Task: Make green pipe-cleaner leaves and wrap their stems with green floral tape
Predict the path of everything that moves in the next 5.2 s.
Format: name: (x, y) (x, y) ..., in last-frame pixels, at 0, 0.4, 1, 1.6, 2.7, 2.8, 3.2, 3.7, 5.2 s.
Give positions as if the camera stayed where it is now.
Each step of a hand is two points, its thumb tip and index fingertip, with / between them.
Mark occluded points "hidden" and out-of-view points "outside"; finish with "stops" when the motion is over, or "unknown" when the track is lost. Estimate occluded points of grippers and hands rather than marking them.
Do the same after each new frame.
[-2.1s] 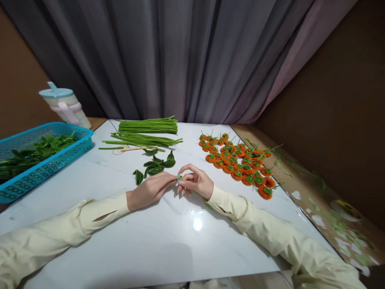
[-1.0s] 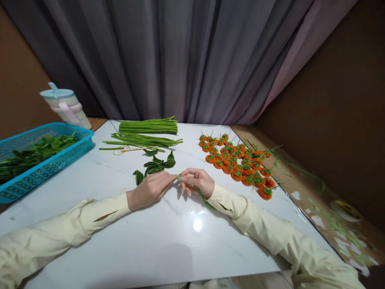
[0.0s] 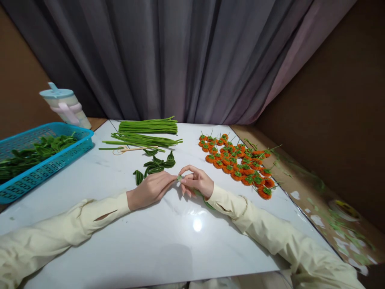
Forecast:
green floral tape strip: (208, 205) (208, 205) (208, 205) (207, 205) (183, 184) (183, 184) (183, 185) (183, 184) (182, 180)

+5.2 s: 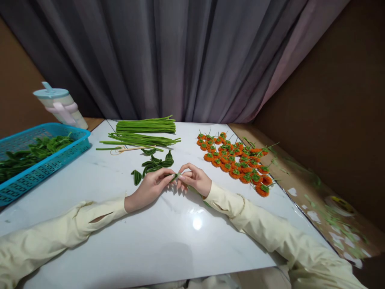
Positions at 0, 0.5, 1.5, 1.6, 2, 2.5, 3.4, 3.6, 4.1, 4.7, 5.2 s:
green pipe-cleaner leaf: (173, 177) (173, 178) (172, 177) (172, 177) (174, 178) (171, 177) (173, 180) (172, 181) (173, 183) (171, 185) (171, 189)
green floral tape strip: (180, 179) (181, 178) (206, 202) (206, 202) (206, 202) (206, 203) (206, 203) (205, 203) (179, 182) stops
left hand: (174, 176)/(177, 177) (172, 179)/(179, 177) (171, 177)/(176, 177) (171, 178)/(177, 178) (172, 180)/(179, 178) (173, 177)/(176, 177) (175, 178)/(177, 179) (176, 179)/(177, 181) (177, 180)/(177, 179) (179, 179)/(177, 183) (174, 185)/(180, 185)
right hand: (180, 176)/(181, 174) (179, 177)/(181, 176) (181, 176)/(180, 178) (181, 177)/(181, 178) (182, 176)/(182, 178) (180, 178)/(181, 178) (177, 181)/(177, 178) (176, 182)/(179, 180) (177, 182)/(183, 186) (177, 185)/(182, 189) (178, 184)/(183, 186)

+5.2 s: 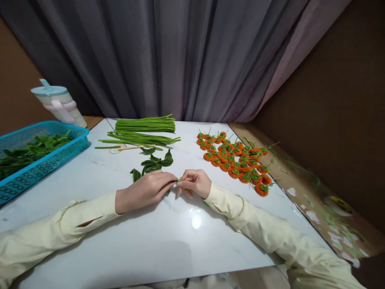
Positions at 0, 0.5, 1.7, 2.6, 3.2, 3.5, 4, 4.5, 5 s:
green pipe-cleaner leaf: (170, 188) (166, 197) hidden (170, 183) (173, 181) (173, 181) (173, 182) (169, 180) (166, 179)
green floral tape strip: (179, 182) (178, 187) (205, 202) stops
left hand: (174, 185)/(179, 184) (175, 189)/(175, 193) (171, 187)/(179, 188) (173, 182)/(176, 185) (172, 180)/(177, 180) (169, 179)/(177, 179) (169, 180)/(178, 180) (174, 179)/(177, 181) (176, 179)/(176, 183)
right hand: (177, 183)/(183, 185) (174, 190)/(180, 194) (178, 187)/(183, 188) (177, 186)/(180, 185) (180, 180)/(179, 181) (180, 179)/(179, 180) (182, 179)/(180, 180) (180, 181)/(179, 182) (177, 183)/(180, 181)

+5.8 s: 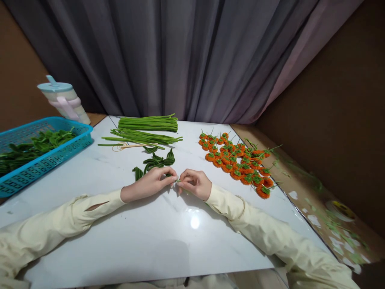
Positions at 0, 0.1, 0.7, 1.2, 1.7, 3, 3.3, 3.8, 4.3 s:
green pipe-cleaner leaf: (168, 176) (168, 176) (166, 177) (169, 178) (166, 180) (170, 183) (168, 185) (168, 179) (166, 192)
green floral tape strip: (179, 181) (179, 181) (177, 183) (180, 181) (176, 187) (183, 187) (182, 189) (200, 200) (202, 197)
left hand: (177, 177)/(177, 182) (177, 177)/(176, 182) (177, 182)/(173, 187) (180, 182)/(178, 179) (173, 182)/(172, 187) (171, 178)/(175, 184) (175, 181)/(173, 189) (180, 179)/(174, 188) (179, 175)/(169, 188)
right hand: (177, 183)/(182, 183) (177, 183)/(181, 184) (179, 185)/(177, 186) (182, 183)/(179, 189) (178, 187)/(176, 191) (178, 182)/(177, 186) (180, 185)/(177, 188) (179, 184)/(175, 187) (177, 185)/(178, 184)

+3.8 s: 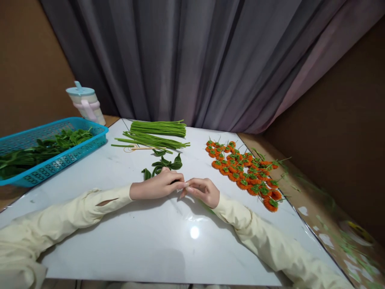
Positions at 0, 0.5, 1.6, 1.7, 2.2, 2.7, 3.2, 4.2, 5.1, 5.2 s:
green pipe-cleaner leaf: (176, 182) (174, 195) (172, 202) (172, 203) (173, 204) (176, 194) (179, 181) (178, 186) stops
green floral tape strip: (206, 206) (208, 204) (209, 208) (209, 208) (212, 210) (212, 209) (211, 192) (187, 172) stops
left hand: (187, 183)/(181, 192) (187, 180)/(176, 192) (192, 186)/(186, 204) (191, 186)/(187, 204) (191, 189)/(185, 206) (189, 179)/(180, 192) (189, 169)/(183, 178) (185, 172)/(180, 179) stops
right hand: (187, 188)/(182, 191) (185, 189)/(185, 189) (185, 195)/(186, 199) (186, 194)/(187, 199) (188, 199)/(186, 202) (184, 188)/(183, 193) (186, 174)/(185, 178) (187, 175)/(185, 180) (185, 173)/(183, 176) (186, 172)/(183, 175)

